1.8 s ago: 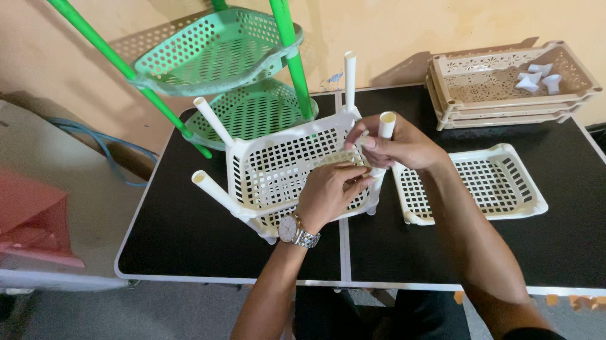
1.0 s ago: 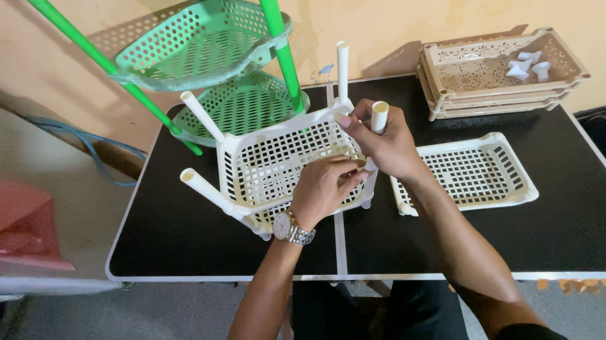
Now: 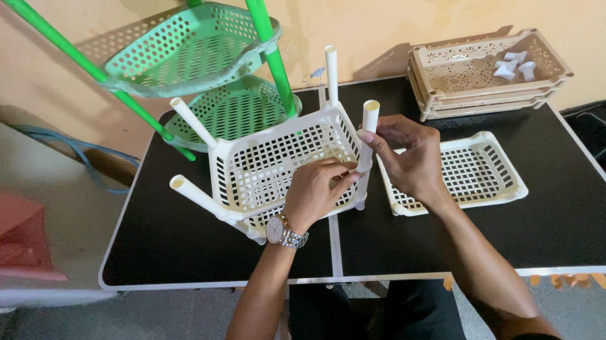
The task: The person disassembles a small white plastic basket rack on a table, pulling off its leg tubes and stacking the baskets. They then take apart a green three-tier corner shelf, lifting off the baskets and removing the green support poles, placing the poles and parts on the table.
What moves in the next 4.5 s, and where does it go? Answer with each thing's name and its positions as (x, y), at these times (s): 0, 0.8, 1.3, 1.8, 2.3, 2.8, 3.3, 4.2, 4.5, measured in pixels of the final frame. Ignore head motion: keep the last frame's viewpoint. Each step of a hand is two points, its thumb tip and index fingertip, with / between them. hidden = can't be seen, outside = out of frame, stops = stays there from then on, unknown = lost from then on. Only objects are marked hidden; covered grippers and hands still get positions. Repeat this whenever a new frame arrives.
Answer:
white plastic leg tube: (367, 130) (409, 159) (400, 180) stops
left hand: (359, 177)/(355, 169) (359, 176)/(353, 167) (360, 177)/(355, 168) (359, 184)/(347, 151) (355, 175)/(324, 140) stops
right hand: (364, 137)/(368, 128) (401, 149)/(410, 153) (392, 174)/(407, 176) (375, 92)/(378, 83) (329, 58)/(328, 79) (315, 82)/(321, 60) (335, 78)/(338, 75) (335, 85)/(336, 80) (342, 82)/(341, 69)

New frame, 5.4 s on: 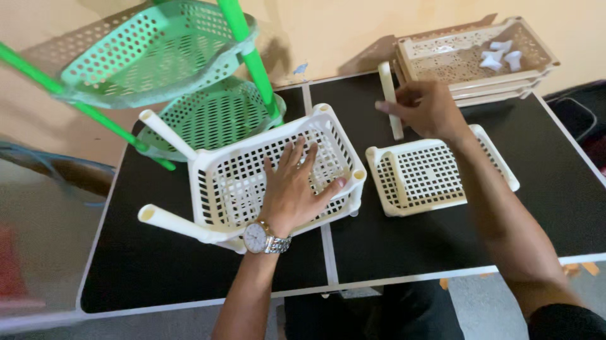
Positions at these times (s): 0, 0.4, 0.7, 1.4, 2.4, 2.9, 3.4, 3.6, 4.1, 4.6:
white plastic leg tube: (390, 100) (410, 179) (402, 181) stops
white plastic leg tube: (172, 223) (172, 223) (172, 223) (172, 223) (180, 209) (184, 219) (187, 209) (187, 212) (173, 209) (175, 211)
white lattice basket: (275, 176) (274, 180) (284, 177) (284, 177) (285, 169) (287, 172) (289, 165) (280, 173) (281, 168) (286, 169)
left hand: (344, 184)/(310, 147) (347, 183)/(316, 138) (325, 215)/(309, 188) (202, 258)/(164, 242) (243, 214)/(215, 189) (238, 211)/(225, 188) (252, 213)/(234, 200) (250, 219)/(208, 196) (243, 214)/(215, 194) (247, 212)/(216, 193)
right hand: (382, 107)/(395, 106) (406, 177)/(417, 177) (410, 179)/(404, 177) (423, 155)/(423, 148) (140, 204)/(156, 211) (151, 255)/(172, 216) (166, 232)/(159, 225) (164, 231)/(179, 203) (147, 232)/(141, 218) (181, 221)/(176, 210)

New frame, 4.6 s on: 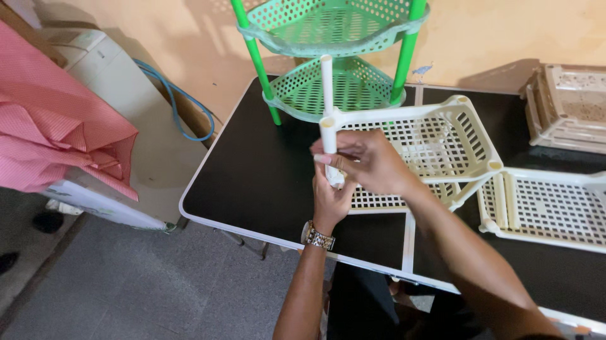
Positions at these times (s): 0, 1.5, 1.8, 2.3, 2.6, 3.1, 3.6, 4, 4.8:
white plastic leg tube: (329, 144) (518, 204) stops
white plastic leg tube: (328, 84) (328, 84) (335, 97) (337, 97) (336, 96) (339, 97) (340, 94) stops
white lattice basket: (412, 147) (406, 160) (416, 162) (423, 158) stops
white lattice basket with legs: (398, 178) (399, 185) (402, 187) stops
left hand: (356, 175)/(334, 150) (329, 151)/(323, 120) (333, 146)/(336, 119) (339, 147)/(343, 117) (341, 148)/(345, 118) (342, 147)/(345, 117) (343, 148)/(349, 122) stops
right hand: (324, 157)/(319, 147) outside/(594, 129) (341, 74)/(353, 64) (309, 69)/(325, 103) (319, 70)/(328, 106) (306, 86)/(328, 103) (314, 80)/(313, 106) (306, 68)/(330, 80) (323, 95)/(339, 92)

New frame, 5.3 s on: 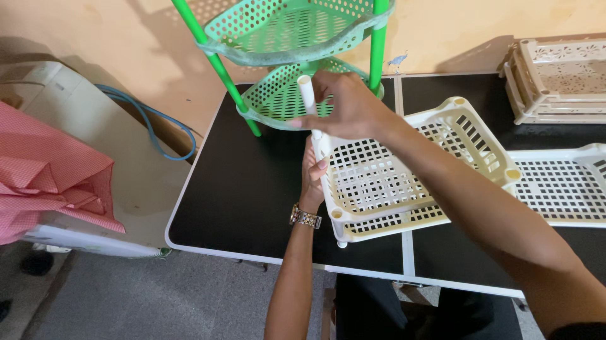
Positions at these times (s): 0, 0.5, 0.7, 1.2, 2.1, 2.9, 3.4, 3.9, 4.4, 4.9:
white plastic leg tube: (311, 106) (324, 60) (418, 39) (538, 183) hidden (530, 194) stops
white lattice basket: (414, 161) (408, 162) (403, 165) (371, 174) (393, 170) (380, 166) (381, 166) (381, 168) stops
white lattice basket with legs: (397, 193) (396, 193) (394, 192) (385, 193) (403, 194) (380, 194) (382, 193) (380, 196) stops
left hand: (325, 161)/(326, 132) (325, 161)/(325, 133) (319, 161)/(320, 132) (301, 169)/(311, 134) (320, 239)/(305, 216) (316, 223)/(307, 210) (310, 218)/(299, 205) (302, 228)/(296, 210) (283, 158)/(295, 142) (288, 160)/(295, 146)
right hand: (296, 121)/(309, 100) (318, 65)/(308, 55) (409, 18)/(425, 15) (529, 175)/(543, 173) (525, 196)/(507, 169) (472, 187)/(468, 171) (471, 187)/(469, 170) (509, 153)/(486, 143) (431, 126)/(426, 107) (432, 121)/(426, 110)

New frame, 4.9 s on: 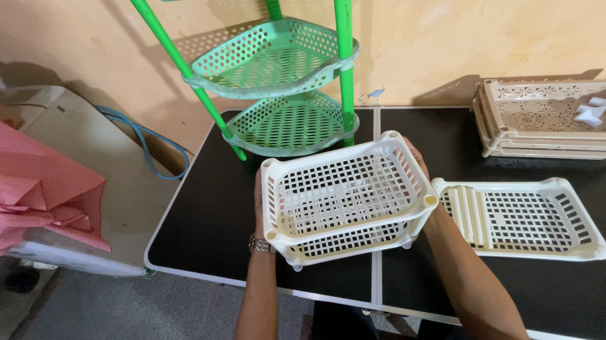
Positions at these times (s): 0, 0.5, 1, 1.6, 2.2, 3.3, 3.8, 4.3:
left hand: (263, 182)/(271, 169) (262, 171)/(278, 168) (263, 175)/(278, 173) (265, 174)/(280, 172) (264, 176)/(279, 172) (261, 168)/(278, 165) (259, 169)/(279, 165) (256, 169)/(277, 164)
right hand: (395, 149)/(391, 139) (397, 149)/(392, 141) (395, 151)/(391, 142) (391, 153)/(387, 145) (393, 152)/(388, 144) (401, 147)/(387, 143) (404, 146)/(386, 144) (410, 142)/(388, 142)

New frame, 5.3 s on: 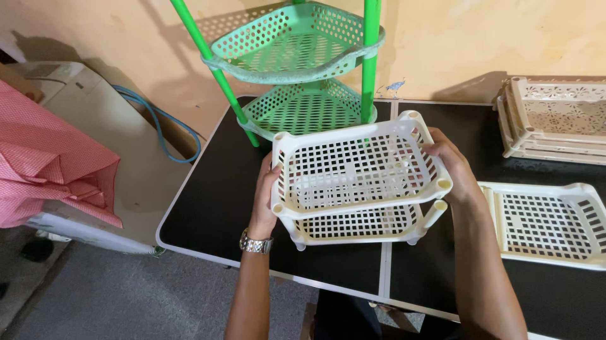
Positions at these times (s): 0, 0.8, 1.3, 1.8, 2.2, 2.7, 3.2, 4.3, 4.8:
white lattice basket: (356, 168) (349, 161) (345, 161) (420, 139) (555, 210) (553, 216) (542, 214) stops
white lattice basket with legs: (352, 203) (348, 197) (349, 206) (349, 206) (349, 206) (349, 206) (349, 206) (341, 203) (330, 212)
left hand: (276, 169)/(282, 149) (281, 205)/(280, 193) (276, 200)/(285, 195) (282, 223)/(246, 204) (510, 282)/(459, 219) (490, 237)/(476, 202) (477, 241)/(465, 208) (407, 259)/(398, 233) (395, 246)/(391, 232)
right hand: (429, 148)/(411, 133) (421, 147)/(403, 128) (420, 147)/(402, 128) (534, 137)/(519, 107) outside outside outside (552, 241)/(548, 219) (400, 226)/(391, 210)

